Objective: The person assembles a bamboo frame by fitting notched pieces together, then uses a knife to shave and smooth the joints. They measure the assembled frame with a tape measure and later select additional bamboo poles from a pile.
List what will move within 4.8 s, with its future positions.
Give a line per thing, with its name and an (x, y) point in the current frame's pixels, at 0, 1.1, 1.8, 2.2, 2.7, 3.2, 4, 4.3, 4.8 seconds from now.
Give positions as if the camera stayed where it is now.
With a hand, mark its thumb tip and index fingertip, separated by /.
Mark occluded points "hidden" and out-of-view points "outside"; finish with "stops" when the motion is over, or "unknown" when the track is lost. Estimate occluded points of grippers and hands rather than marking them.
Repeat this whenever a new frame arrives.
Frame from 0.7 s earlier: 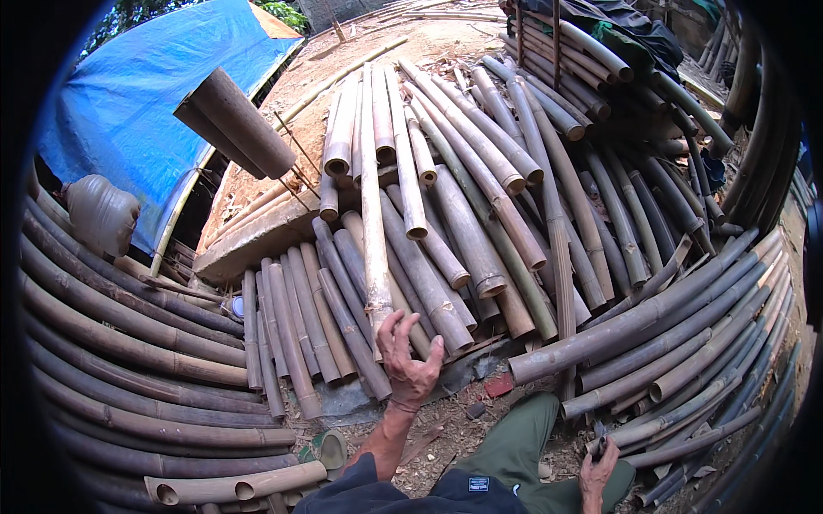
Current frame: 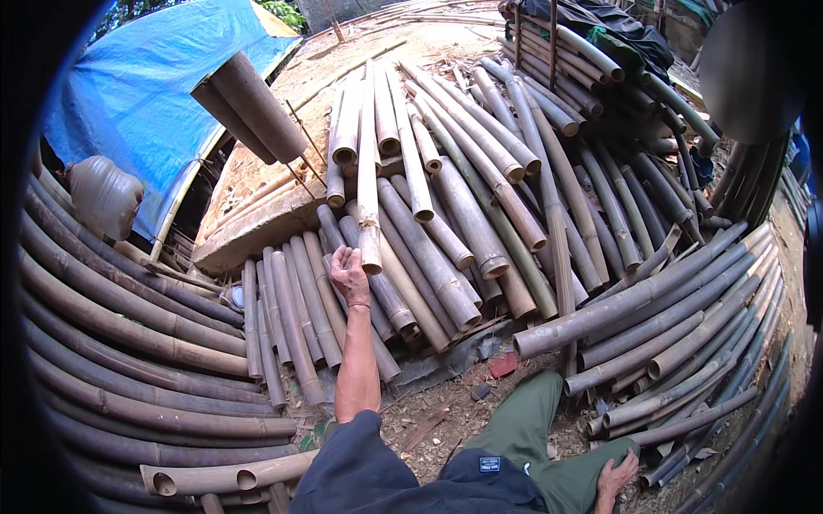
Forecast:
grey-brown bamboo pole: (418, 276) (419, 270) (404, 261) (415, 268) (436, 254) (443, 244) (406, 271) (406, 282) (406, 282)
grey-brown bamboo tube: (432, 222) (432, 222) (432, 222) (432, 222) (432, 222) (432, 222) (432, 222) (440, 225) (443, 272)
left hand: (352, 252)/(343, 248) (461, 313)/(436, 309) (426, 332)/(396, 321) (476, 326)/(434, 315) (408, 333)/(384, 335) (502, 288)/(461, 295) (455, 326)/(428, 310) (483, 258)/(449, 257) (446, 309)/(469, 314)

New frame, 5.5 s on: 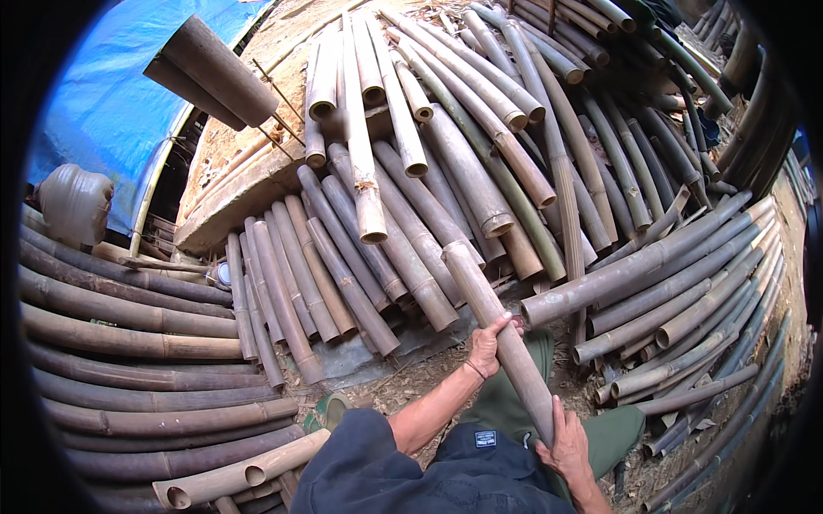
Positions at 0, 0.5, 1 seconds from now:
grey-brown bamboo tube: (505, 339) (471, 263) (446, 244)
left hand: (509, 318)/(516, 322) (475, 313)/(493, 317) (460, 299)/(463, 303)
right hand: (537, 443)/(558, 402) (491, 367)/(502, 331) (549, 301)/(565, 315)

